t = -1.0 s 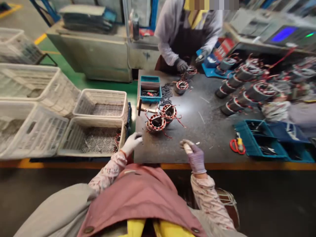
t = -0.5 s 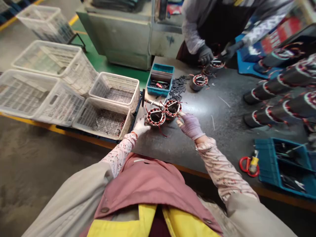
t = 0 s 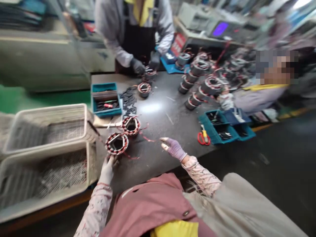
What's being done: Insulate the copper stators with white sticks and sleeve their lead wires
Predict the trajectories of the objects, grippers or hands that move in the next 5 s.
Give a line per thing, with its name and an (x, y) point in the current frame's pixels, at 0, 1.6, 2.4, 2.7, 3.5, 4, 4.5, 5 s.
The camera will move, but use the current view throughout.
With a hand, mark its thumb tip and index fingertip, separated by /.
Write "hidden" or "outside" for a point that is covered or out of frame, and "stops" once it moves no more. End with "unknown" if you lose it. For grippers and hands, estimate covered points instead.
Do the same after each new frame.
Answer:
copper-wound stator: (213, 86) (190, 115) (184, 125) (185, 124) (189, 123) (185, 124) (183, 124) (186, 123)
black wire sleeve: hidden hidden hidden hidden (213, 123) (199, 127) (198, 127) (208, 125)
left hand: (113, 155)/(113, 152) (203, 126)/(193, 117) (198, 136)/(187, 129) (200, 135)/(189, 128) (203, 134)/(194, 126) (199, 133)/(189, 127) (198, 135)/(186, 127) (201, 134)/(191, 126)
right hand: (162, 145)/(159, 140) (193, 146)/(190, 146) (217, 132)/(217, 134) (227, 128)/(225, 128) (222, 121)/(215, 121) (216, 123)/(209, 122) (220, 124)/(226, 129) (211, 125)/(208, 128)

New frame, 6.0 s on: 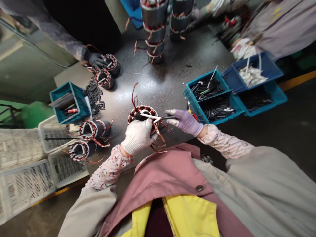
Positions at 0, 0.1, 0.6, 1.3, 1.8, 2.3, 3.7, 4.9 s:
copper-wound stator: (143, 118) (142, 116) (135, 120) (139, 119) (140, 120) (140, 121) (133, 122) (136, 126)
left hand: (155, 131)/(149, 120) (154, 131)/(148, 121) (148, 130)/(140, 125) (154, 132)/(144, 122) (153, 133)/(144, 123) (153, 134)/(144, 124) (144, 133)/(137, 131) (151, 137)/(143, 132)
right hand: (164, 120)/(162, 116) (165, 120)/(161, 116) (196, 110)/(192, 108) (200, 108)/(201, 109) (163, 117)/(163, 119) (166, 118)/(165, 118) (155, 121)/(155, 124) (161, 116)/(161, 119)

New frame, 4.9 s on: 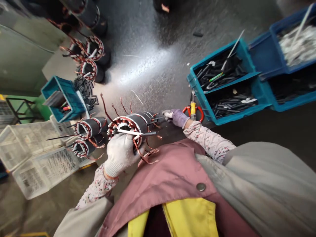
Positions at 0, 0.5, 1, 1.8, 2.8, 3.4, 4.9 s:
copper-wound stator: (125, 132) (126, 135) (127, 136) (127, 136) (128, 133) hidden (117, 125)
copper-wound stator: (138, 122) (138, 122) (138, 122) hidden hidden hidden (130, 132)
left hand: (141, 143)/(134, 137) (142, 145)/(136, 136) (142, 146)/(137, 139) (133, 129)/(132, 116) (133, 142)/(144, 135) (123, 162)/(127, 158) (129, 124)/(130, 112)
right hand: (157, 113)/(158, 114) (154, 116)/(157, 114) (157, 117)/(156, 117) (135, 134)/(127, 127) (144, 137)/(124, 131) (146, 137)/(135, 129) (130, 118)/(130, 115)

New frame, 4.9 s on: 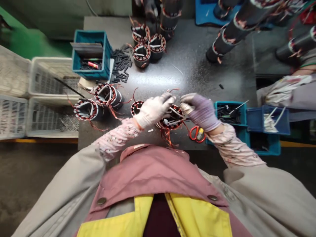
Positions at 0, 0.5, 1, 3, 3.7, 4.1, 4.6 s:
copper-wound stator: (171, 117) (168, 118) (168, 118) (144, 90) stops
copper-wound stator: hidden hidden hidden (164, 121) (165, 119) (161, 120) (163, 86)
left hand: (167, 111)/(171, 102) (175, 123)/(174, 121) (171, 129)/(167, 131) unknown
right hand: (181, 106)/(178, 104) (175, 118)/(172, 113) (171, 127)/(170, 117) (171, 121)/(168, 116) (171, 124)/(169, 122) (164, 102)/(160, 102) (165, 119)/(164, 115)

